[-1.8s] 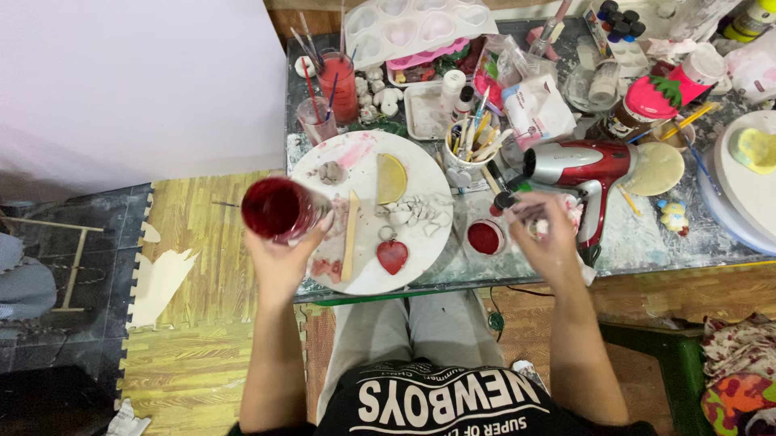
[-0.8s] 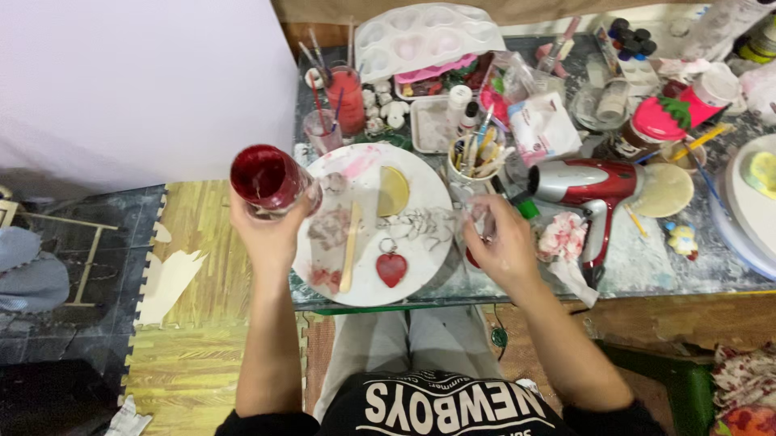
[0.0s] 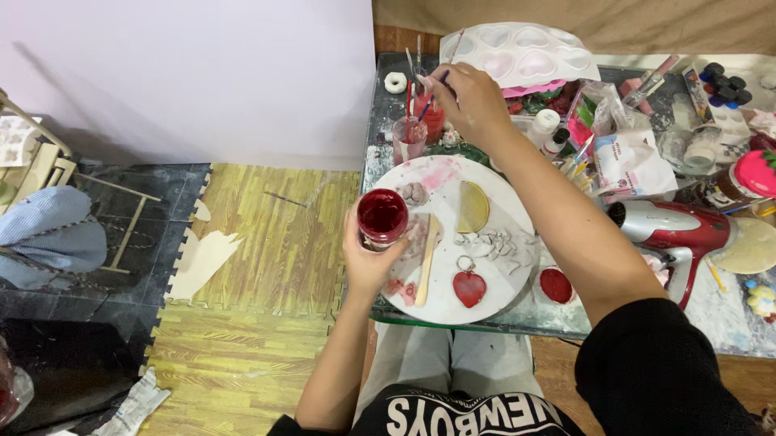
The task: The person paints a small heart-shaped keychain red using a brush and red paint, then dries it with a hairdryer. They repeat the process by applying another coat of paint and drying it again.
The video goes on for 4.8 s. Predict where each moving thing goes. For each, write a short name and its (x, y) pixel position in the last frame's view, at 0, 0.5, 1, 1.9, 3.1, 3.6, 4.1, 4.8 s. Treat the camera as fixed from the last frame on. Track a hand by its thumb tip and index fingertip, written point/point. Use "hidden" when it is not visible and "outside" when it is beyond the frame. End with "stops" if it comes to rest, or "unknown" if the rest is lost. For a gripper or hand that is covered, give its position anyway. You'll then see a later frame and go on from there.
red paint jar: (383, 222) (383, 219) (384, 220) (373, 222) (380, 232) (436, 260) (479, 272) (449, 239)
blue-handled paintbrush: (428, 104) (432, 106) (423, 96) outside (714, 289) outside (542, 306) (632, 291)
left hand: (409, 236)/(372, 197) (409, 233)/(371, 197) (409, 235)/(372, 198) (405, 234)/(357, 199) (415, 242)/(361, 210) (460, 279)/(424, 229) (483, 281)/(470, 239) (469, 262)/(444, 208)
right hand: (430, 82)/(436, 87) (408, 118)/(425, 119) (417, 79)/(427, 88) outside (745, 299)/(740, 299) outside (539, 311)/(557, 312) (715, 310)/(698, 310)

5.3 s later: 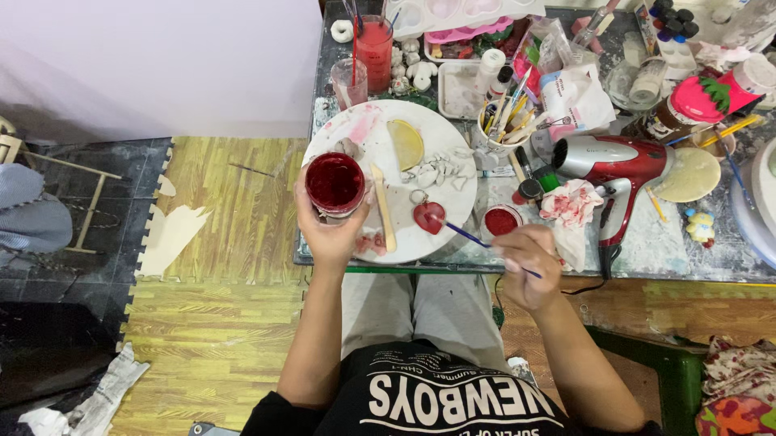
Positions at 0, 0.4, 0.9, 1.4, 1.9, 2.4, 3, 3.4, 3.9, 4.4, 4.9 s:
red paint jar: (336, 189) (336, 191) (341, 191) (343, 193) (367, 205) (371, 194) (442, 97) (444, 95) (437, 107) stops
blue-handled paintbrush: (483, 245) (473, 247) (471, 246) (470, 238) (461, 228) (518, 195) (566, 204) (474, 240) (470, 236) (465, 232) (479, 230)
left hand: (368, 201)/(315, 162) (368, 201)/(317, 166) (374, 200)/(326, 166) (374, 200)/(324, 167) (389, 215)/(352, 178) (395, 208)/(354, 164) (459, 126)/(429, 75) (459, 124)/(423, 76) (421, 160)/(393, 109) (425, 254)/(387, 192) (432, 243)/(398, 185)
right hand: (497, 251)/(494, 253) (493, 250)/(493, 254) (490, 246)/(486, 252) (493, 243)/(488, 247) (494, 242)/(486, 234) (578, 185)/(568, 198) (625, 215)/(610, 215) (497, 243)/(494, 245) (495, 242)/(490, 244) (491, 238)/(486, 242) (510, 237)/(502, 236)

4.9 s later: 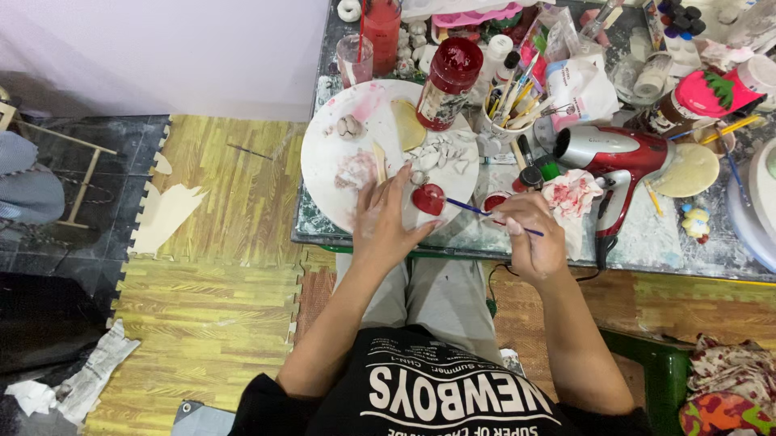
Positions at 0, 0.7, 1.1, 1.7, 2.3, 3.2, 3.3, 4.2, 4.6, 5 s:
blue-handled paintbrush: (485, 214) (504, 179) (502, 177) (502, 184) (495, 188) (491, 218) (498, 232) (491, 226) (495, 242) (470, 230)
right hand: (515, 222)/(507, 222) (535, 156)/(526, 166) (538, 158)/(527, 167) (534, 171)/(526, 182) (531, 176)/(525, 185) (525, 214)/(514, 225) (521, 220)/(510, 228) (515, 236)/(507, 242) (518, 239)/(510, 244) (497, 235)/(491, 238)

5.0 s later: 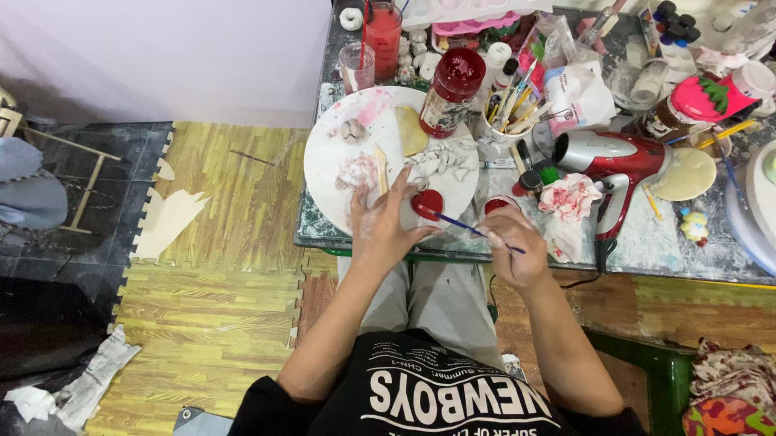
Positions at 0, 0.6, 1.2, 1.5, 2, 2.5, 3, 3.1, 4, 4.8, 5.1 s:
blue-handled paintbrush: (470, 229) (480, 224) (485, 222) (498, 231) (586, 185) (508, 59) (583, 119) (569, 131) (488, 201) (496, 199) (510, 198)
left hand: (435, 236)/(405, 169) (436, 234)/(402, 166) (438, 236)/(403, 166) (437, 235)/(404, 167) (430, 227)/(394, 159) (468, 120)/(437, 47) (420, 151)/(406, 102) (388, 186)/(392, 154) (391, 216)/(395, 195) stops
right hand: (497, 234)/(491, 236) (512, 224)/(506, 229) (513, 216)/(507, 223) (523, 217)/(515, 232) (652, 176)/(629, 183) (528, 32)/(526, 54) (659, 104)/(640, 114) (605, 179)/(582, 181) (522, 186)/(514, 199) (534, 185)/(524, 199) (539, 185)/(527, 199)

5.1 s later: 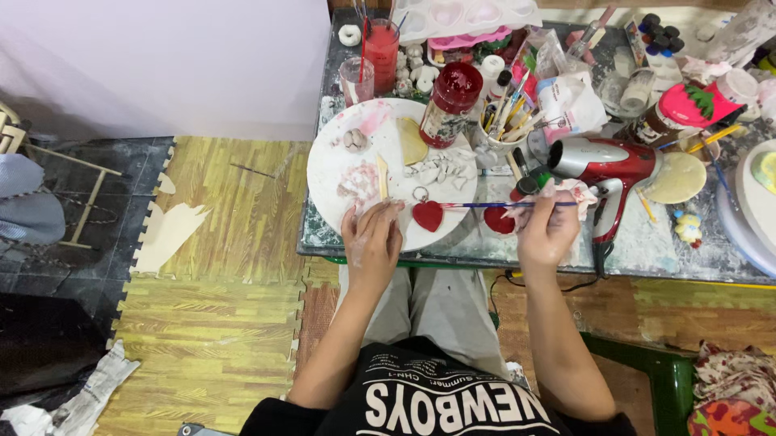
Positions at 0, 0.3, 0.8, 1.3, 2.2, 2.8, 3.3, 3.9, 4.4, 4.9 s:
red paint jar: (451, 105) (451, 105) (451, 105) (451, 105) (451, 105) (451, 105) (451, 105) (450, 89) (465, 159) (462, 186)
white jar lid with red inside: (500, 218) (500, 218) (500, 218) (500, 218) (500, 218) (500, 218) (500, 218) (502, 216) (511, 194) (496, 184)
blue-handled paintbrush: (507, 205) (509, 203) (477, 229) (508, 236) (514, 234) (390, 23) (370, 50) stops
left hand: (395, 225)/(398, 205) (396, 226)/(400, 206) (397, 228)/(401, 206) (397, 227)/(402, 205) (398, 229)/(400, 206) (342, 98)/(329, 73) (380, 109)/(356, 64) (461, 115)/(435, 66) (466, 191)/(459, 129) (458, 225)/(459, 165)
right hand: (534, 192)/(523, 205) (543, 191)/(530, 204) (507, 220)/(501, 237) (542, 227)/(528, 239) (558, 231)/(540, 233) outside/(416, 0) outside (488, 235)/(531, 200) (506, 224)/(550, 171) (500, 222)/(502, 152)

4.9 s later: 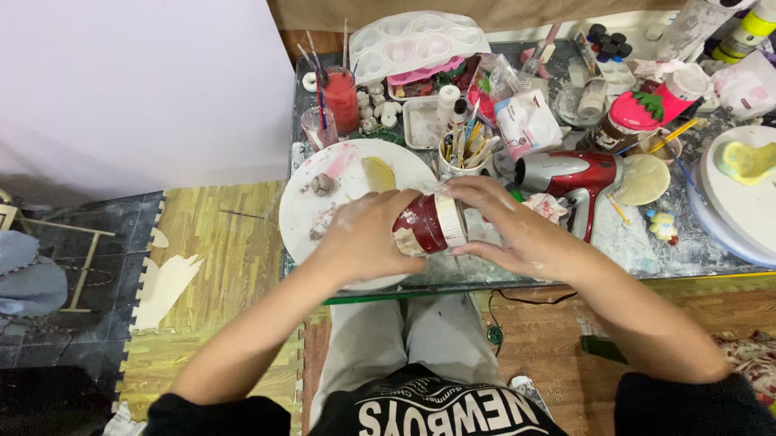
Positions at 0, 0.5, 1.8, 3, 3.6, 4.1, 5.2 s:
red paint jar: (418, 226) (433, 192) (399, 252) (378, 182) (374, 150) (360, 113) (435, 100)
white jar lid with red inside: (450, 222) (465, 174) (443, 211) (431, 157) (429, 120) (412, 82) (437, 75)
left hand: (421, 263)/(416, 204) (443, 232)/(427, 167) (411, 267)/(437, 231) (340, 181)/(345, 161) (323, 152)/(345, 139) (309, 119)/(327, 110) (331, 120)/(394, 97)
right hand: (460, 257)/(449, 191) (473, 179)/(464, 137) (453, 237)/(408, 205) (428, 140)/(421, 132) (421, 124)/(414, 84) (406, 88)/(391, 44) (474, 88)/(466, 49)

